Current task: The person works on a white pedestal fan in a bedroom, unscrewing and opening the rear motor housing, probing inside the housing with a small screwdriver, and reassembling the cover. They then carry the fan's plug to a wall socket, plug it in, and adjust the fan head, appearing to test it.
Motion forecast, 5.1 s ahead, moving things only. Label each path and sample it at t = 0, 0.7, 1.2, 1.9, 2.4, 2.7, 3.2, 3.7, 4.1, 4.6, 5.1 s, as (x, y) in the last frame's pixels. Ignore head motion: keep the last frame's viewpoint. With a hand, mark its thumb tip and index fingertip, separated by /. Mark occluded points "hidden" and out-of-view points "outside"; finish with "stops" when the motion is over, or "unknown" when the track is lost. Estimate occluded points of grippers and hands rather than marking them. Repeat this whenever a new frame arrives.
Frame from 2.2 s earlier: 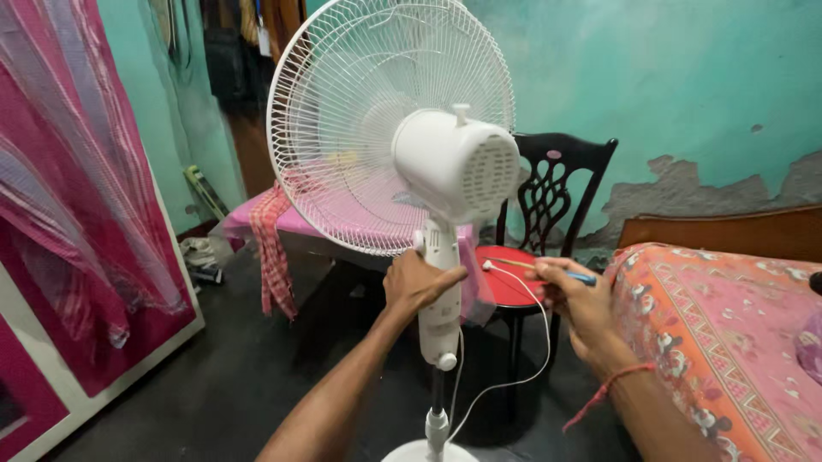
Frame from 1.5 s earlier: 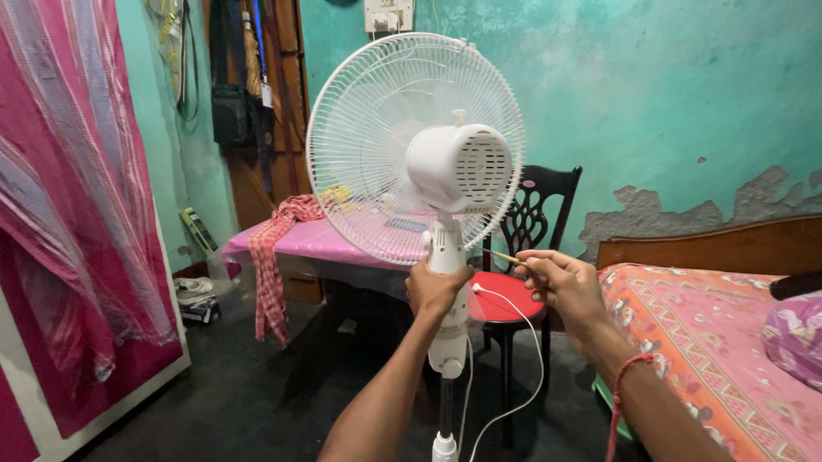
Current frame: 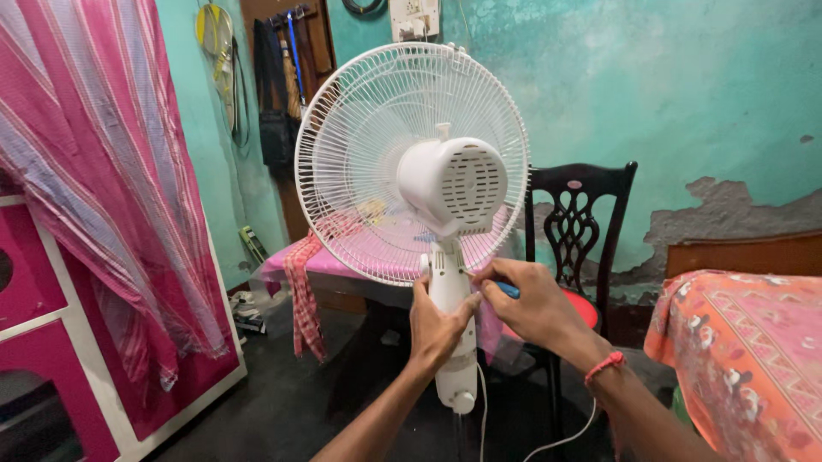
blue-handled screwdriver: (495, 284) (498, 283) (487, 277) (491, 271) (488, 276) (483, 290) (514, 402) (511, 450) (558, 424) (520, 428) (522, 430)
white screw knob: (462, 403) (462, 403) (462, 403) (462, 403) (462, 403) (462, 403) (462, 403) (473, 410) stops
left hand: (475, 297)/(437, 277) (479, 277)/(472, 273) (476, 275)/(471, 273) (475, 274)/(478, 266) (477, 281)/(471, 271) (470, 293)/(468, 269) (448, 369)/(430, 341) (469, 378)/(458, 350) stops
right hand: (486, 285)/(479, 278) (492, 289)/(497, 279) (496, 294)/(488, 282) (503, 292)/(484, 275) (484, 280)/(503, 283) (476, 300)/(480, 287) (489, 390)/(498, 414) (482, 391)/(475, 411) (486, 413)/(488, 398) (469, 418)/(488, 403) (472, 415)/(487, 401)

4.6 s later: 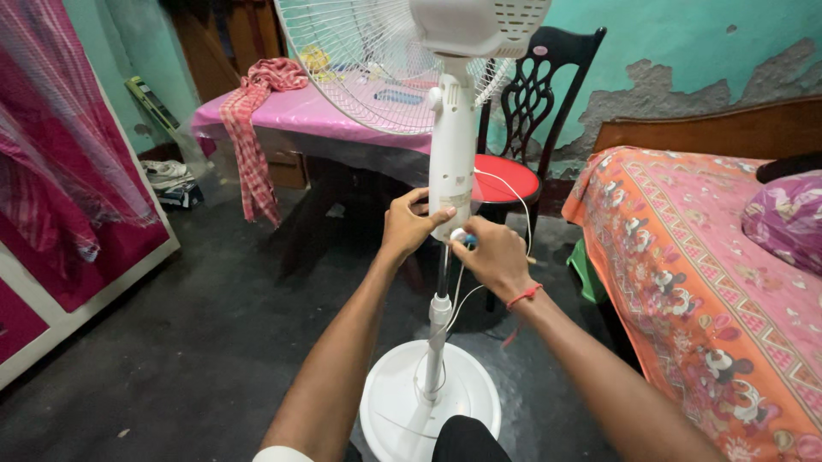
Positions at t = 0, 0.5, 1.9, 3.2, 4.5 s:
blue-handled screwdriver: (495, 248) (492, 252) (513, 252) (481, 251) (486, 240)
left hand: (452, 213)/(436, 191) (450, 214)/(435, 192) (448, 215)/(434, 193) (438, 223)/(418, 192) (451, 239)/(436, 231)
right hand: (451, 244)/(466, 232) (450, 243)/(462, 233) (462, 256)/(446, 246) (454, 242)/(468, 223) (462, 234)/(463, 228)

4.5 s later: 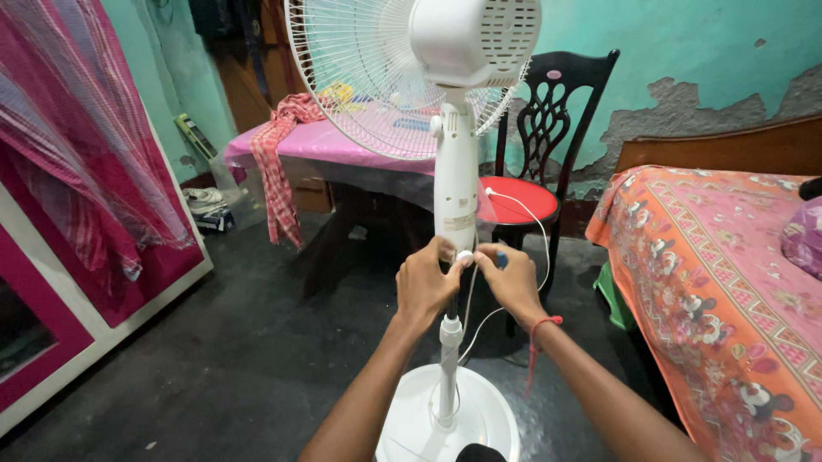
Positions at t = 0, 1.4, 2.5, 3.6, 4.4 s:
left hand: (464, 259)/(450, 252) (466, 276)/(455, 268) (463, 268)/(460, 270) (464, 257)/(460, 254) (465, 263)/(458, 250)
right hand: (477, 254)/(478, 249) (472, 260)/(474, 243) (460, 261)/(463, 243) (471, 260)/(467, 258) (472, 257)/(466, 261)

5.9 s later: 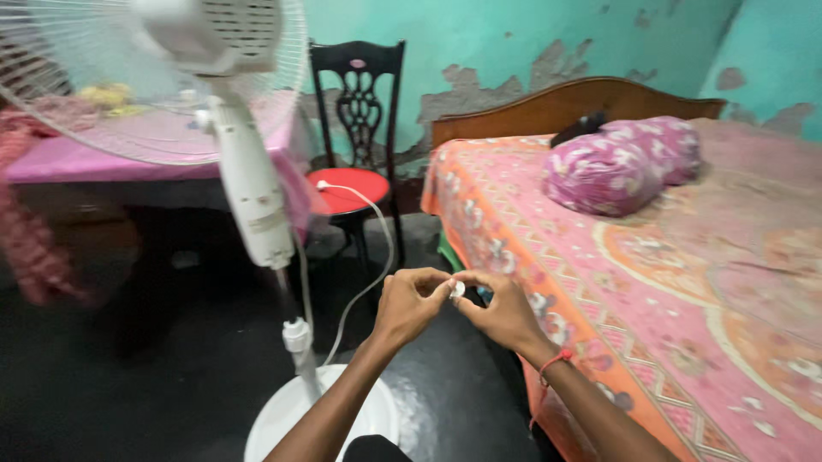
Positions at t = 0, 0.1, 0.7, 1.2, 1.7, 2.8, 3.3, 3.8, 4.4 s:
blue-handled screwdriver: hidden (513, 295) (495, 263) (480, 238) (337, 259) (331, 254) (329, 251) (339, 260) (343, 256)
white screw knob: (457, 290) (487, 290) (637, 296) hidden hidden hidden hidden hidden hidden
left hand: (451, 281)/(451, 278) (483, 281)/(479, 277) (377, 263)/(374, 260) (259, 212)/(226, 193) (277, 203)/(263, 192) (288, 197)/(270, 186) (297, 235)/(273, 205) (314, 257)/(318, 253) (322, 258)/(323, 251)
right hand: (454, 297)/(454, 278) (485, 297)/(485, 280) (623, 289)/(648, 286) (474, 222)/(470, 217) (343, 258)/(345, 254) (331, 256)/(331, 253) (330, 258)/(324, 249) (342, 247)/(350, 279) (344, 254)/(353, 266)

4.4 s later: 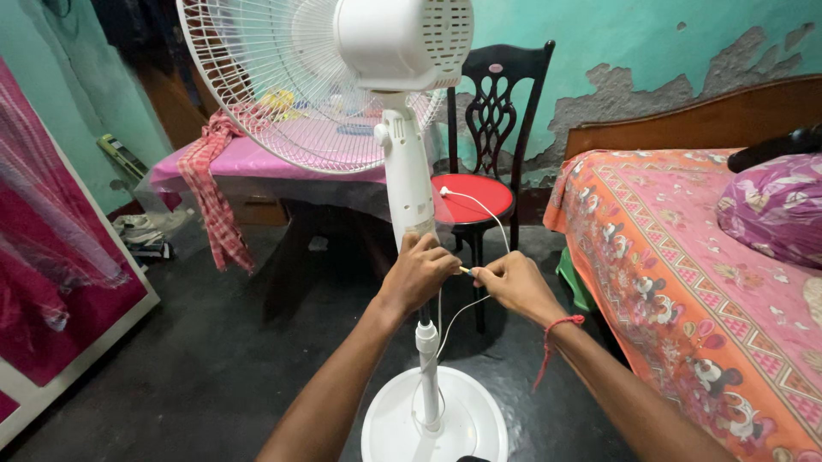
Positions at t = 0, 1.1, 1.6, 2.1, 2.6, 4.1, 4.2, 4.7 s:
left hand: (456, 274)/(457, 267) (452, 277)/(464, 272) (447, 277)/(460, 271) (458, 273)/(460, 270) (450, 273)/(465, 266) (440, 234)/(426, 216) stops
right hand: (477, 272)/(484, 285) (477, 274)/(486, 294) (468, 277)/(481, 280) (468, 269)/(471, 283) (467, 269)/(474, 280) (466, 269)/(472, 276) (465, 266)/(465, 281) (465, 269)/(460, 284)

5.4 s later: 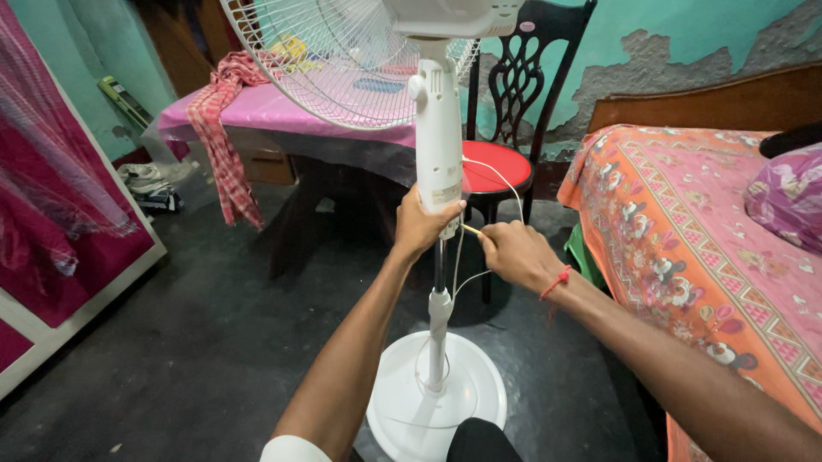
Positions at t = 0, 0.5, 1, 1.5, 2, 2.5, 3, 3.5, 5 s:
blue-handled screwdriver: (482, 234) (482, 233) (477, 224) (488, 227) (499, 230) (511, 233) (483, 241) (474, 239) (486, 240)
left hand: (463, 205)/(447, 185) (462, 203)/(446, 184) (466, 199)/(452, 181) (479, 191)/(463, 179) (476, 184)/(456, 174) (461, 198)/(448, 170) (447, 209)/(444, 189) (450, 211)/(447, 190) (467, 234)/(472, 229)
right hand: (485, 239)/(484, 240) (485, 235)/(483, 245) (489, 234)/(491, 236) (509, 201)/(511, 194) (504, 157)/(515, 149) (518, 239)/(512, 233) (486, 244)/(478, 239) (475, 242)/(468, 231) (484, 238)/(484, 252)

